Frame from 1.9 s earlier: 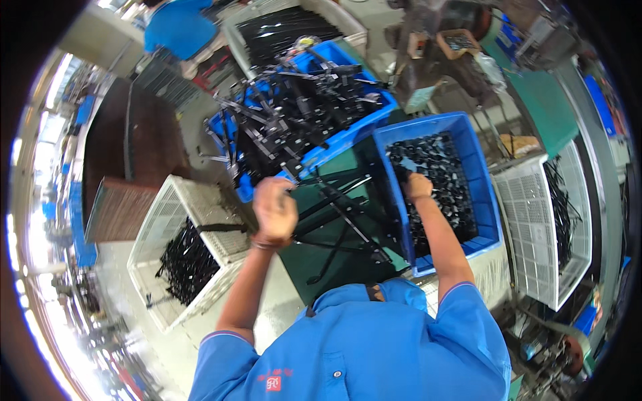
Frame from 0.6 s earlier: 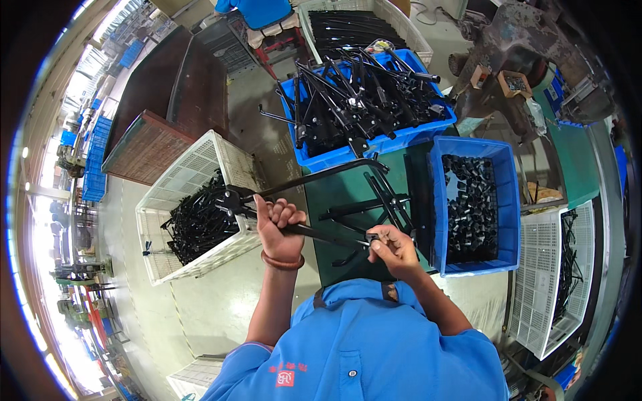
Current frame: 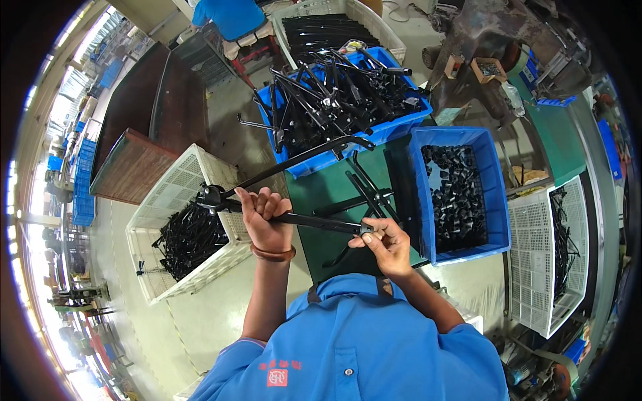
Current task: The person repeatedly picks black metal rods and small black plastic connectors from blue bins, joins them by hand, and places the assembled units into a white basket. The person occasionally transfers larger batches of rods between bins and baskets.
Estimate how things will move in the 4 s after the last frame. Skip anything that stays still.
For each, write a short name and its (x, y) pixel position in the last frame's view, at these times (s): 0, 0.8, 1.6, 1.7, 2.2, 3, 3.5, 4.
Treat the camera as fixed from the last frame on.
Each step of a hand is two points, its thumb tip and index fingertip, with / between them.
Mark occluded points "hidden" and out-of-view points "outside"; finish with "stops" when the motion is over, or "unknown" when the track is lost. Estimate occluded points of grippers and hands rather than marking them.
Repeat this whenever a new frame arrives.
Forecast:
black hinged metal rod assembly: (291, 219) (281, 218) (270, 220) (273, 219) (285, 212) (318, 78) hidden hidden
small black plastic connector: (366, 231) (349, 244) (347, 245) (345, 243) (350, 235) hidden hidden hidden
left hand: (235, 190)/(253, 209) (230, 178)/(244, 204) (218, 183)/(235, 205) (220, 180)/(237, 201) (234, 174)/(252, 196) (329, 79)/(340, 78) (321, 110)/(350, 99) (349, 217)/(350, 202)
right hand: (363, 241)/(364, 225) (347, 254)/(347, 240) (337, 253)/(342, 237) (337, 250)/(343, 234) (342, 244)/(347, 227) (408, 223)/(410, 208) (448, 188)/(450, 183) (443, 188)/(446, 181)

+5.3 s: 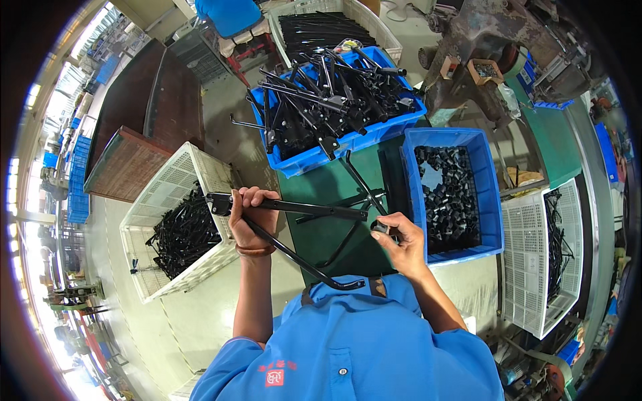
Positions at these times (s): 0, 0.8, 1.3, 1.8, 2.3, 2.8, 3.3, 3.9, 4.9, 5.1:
black hinged metal rod assembly: (296, 208) (300, 210) (273, 93) (346, 97) hidden hidden hidden hidden hidden hidden
black hinged metal rod assembly: (367, 190) (367, 190) (367, 190) (367, 190) (367, 190) (375, 207) (306, 193) (283, 221) (304, 214) (311, 209)
small black plastic connector: hidden hidden hidden hidden hidden (447, 211) (393, 218) (367, 233) (372, 242) (376, 240)
left hand: (232, 190)/(241, 200) (240, 182)/(246, 190) (311, 93)/(305, 92) (338, 99)/(359, 95) (356, 206)/(365, 192) (380, 224)/(396, 217) (249, 181)/(255, 180) (223, 207)/(231, 208) (241, 186)/(245, 184) (246, 179)/(253, 179)
right hand: (374, 235)/(378, 221) (365, 243)/(372, 224) (408, 199)/(423, 173) (437, 214)/(441, 202) (435, 183)/(441, 177) (443, 214)/(445, 203) (388, 229)/(395, 214) (368, 240)/(368, 228) (365, 251)/(371, 230) (370, 248)/(376, 228)

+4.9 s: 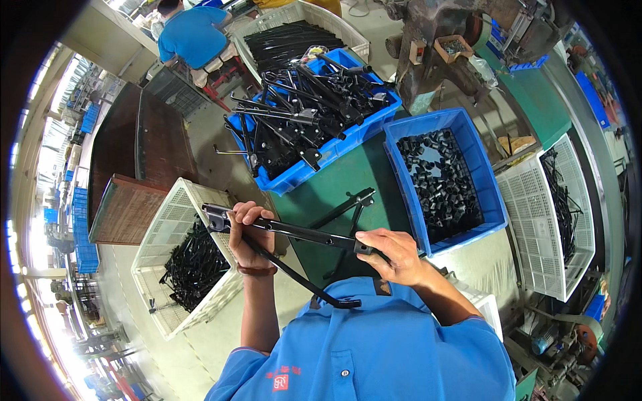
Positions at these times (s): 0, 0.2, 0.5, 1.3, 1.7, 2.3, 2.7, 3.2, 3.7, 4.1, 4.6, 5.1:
black hinged metal rod assembly: (293, 232) (299, 226) (229, 158) (312, 97) hidden hidden hidden hidden hidden hidden hidden hidden
black hinged metal rod assembly: (336, 213) (336, 213) (336, 213) (336, 213) (333, 215) (285, 212) (295, 228) (299, 228) (295, 230) (290, 232) (290, 244) (291, 253)
small black plastic connector: hidden hidden hidden hidden (441, 193) (385, 215) (377, 217) (382, 222) (368, 232) (364, 230) (358, 256) (369, 273)
left hand: (230, 216)/(234, 213) (235, 208)/(241, 206) (247, 146)/(242, 142) (289, 116)/(316, 93) (356, 224)/(345, 207) (250, 218)/(246, 213) (242, 233)/(239, 231) (250, 229)/(251, 225) (248, 224)/(254, 220) (244, 227)/(252, 223) (246, 228)/(254, 226) (251, 232)/(253, 229)
right hand: (360, 256)/(360, 236) (366, 252)/(366, 233) (407, 193)/(414, 168) (429, 171)/(431, 171) (442, 191)/(439, 186) (390, 213)/(384, 211) (376, 227)/(375, 213) (385, 223)/(381, 223) (366, 237)/(366, 224) (363, 238)/(361, 225) (363, 263)/(357, 247) (371, 279)/(363, 265)

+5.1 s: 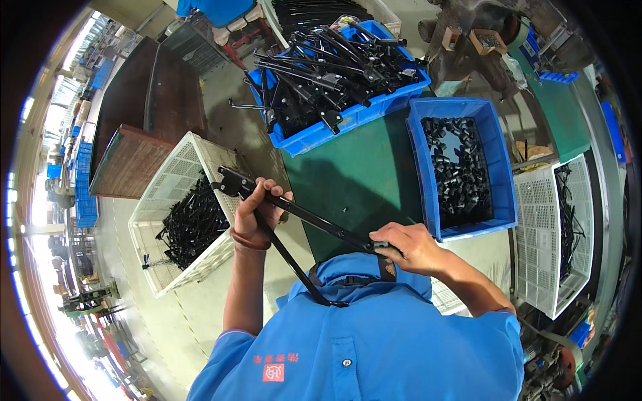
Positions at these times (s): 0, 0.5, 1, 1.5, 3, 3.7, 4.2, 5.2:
black hinged metal rod assembly: (301, 213) (309, 210) (308, 210) (302, 213) (328, 265) (334, 277) (323, 233) (397, 76)
small black plastic connector: (379, 246) (389, 230) (381, 237) (375, 245) (397, 229) (396, 252) (379, 187) (430, 166)
left hand: (259, 187)/(262, 184) (254, 188)/(260, 197) (243, 176)/(248, 187) (236, 179)/(241, 189) (356, 238)/(358, 260) (371, 267)/(364, 282) (360, 189)/(352, 229) (366, 32)/(387, 41)
right hand: (379, 253)/(375, 236) (380, 236)/(388, 218) (375, 247)/(374, 226) (367, 253)/(361, 227) (394, 247)/(386, 211) (389, 265)/(378, 247) (390, 180)/(372, 179) (409, 131)/(428, 91)

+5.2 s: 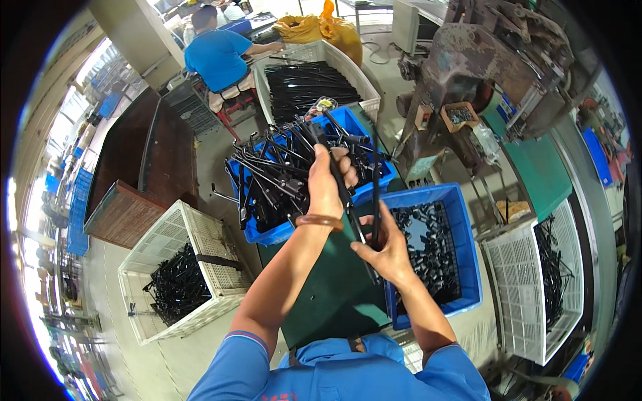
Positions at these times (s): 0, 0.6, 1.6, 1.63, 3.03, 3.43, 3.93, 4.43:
black hinged metal rod assembly: (343, 195) (353, 142) hidden hidden hidden hidden hidden hidden
bunch of black metal rod assemblies: hidden hidden hidden hidden (202, 308) (198, 309) (168, 312) (141, 302)
bunch of black metal rod assemblies: hidden hidden hidden hidden (223, 291) (226, 292) (203, 284) (177, 290)
left hand: (320, 146)/(341, 152) (276, 309)/(279, 305) (204, 375)/(208, 373) (203, 373)/(206, 371) (202, 315)/(202, 302) (198, 317)/(199, 308) (166, 316)/(169, 311) (144, 309)/(151, 301)
right hand: (357, 243)/(380, 198) (371, 144)/(376, 139) (222, 364)/(219, 359) (222, 362)/(220, 358) (223, 298)/(218, 283) (228, 298)/(224, 289) (208, 287)/(210, 278) (177, 291)/(183, 285)

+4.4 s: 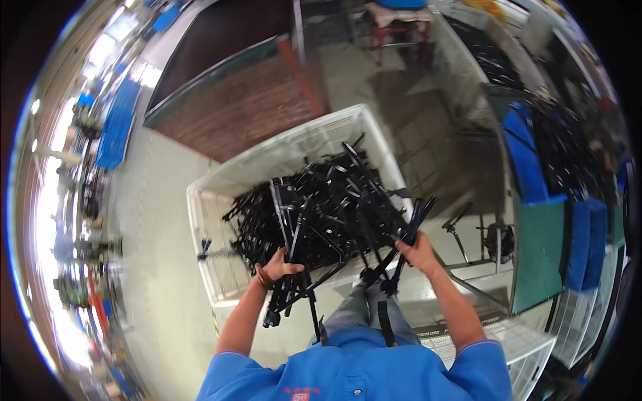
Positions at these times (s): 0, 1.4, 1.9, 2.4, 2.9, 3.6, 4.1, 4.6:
black hinged metal rod assembly: hidden (553, 223) (549, 229) (589, 248) (588, 274) (591, 290) (592, 285) (595, 154)
small black plastic connector: hidden hidden hidden (585, 247) (607, 253) (605, 275) (607, 271) (602, 119)
bunch of black metal rod assemblies: (289, 256) (558, 243) stops
bunch of black metal rod assemblies: (396, 241) (549, 244) stops
left hand: (303, 269)/(300, 252) (546, 239)/(544, 230) (542, 253)/(542, 241) (589, 276)/(583, 268) (584, 293)/(580, 293) (575, 307)/(576, 298) (576, 301)/(575, 291) (597, 168)/(591, 169)
right hand: (396, 242)/(401, 233) (534, 287)/(536, 281) (576, 256)/(577, 252) (584, 250)/(584, 246) (607, 259)/(608, 248) (605, 279)/(606, 270) (605, 276)/(609, 266) (593, 235)/(590, 230)

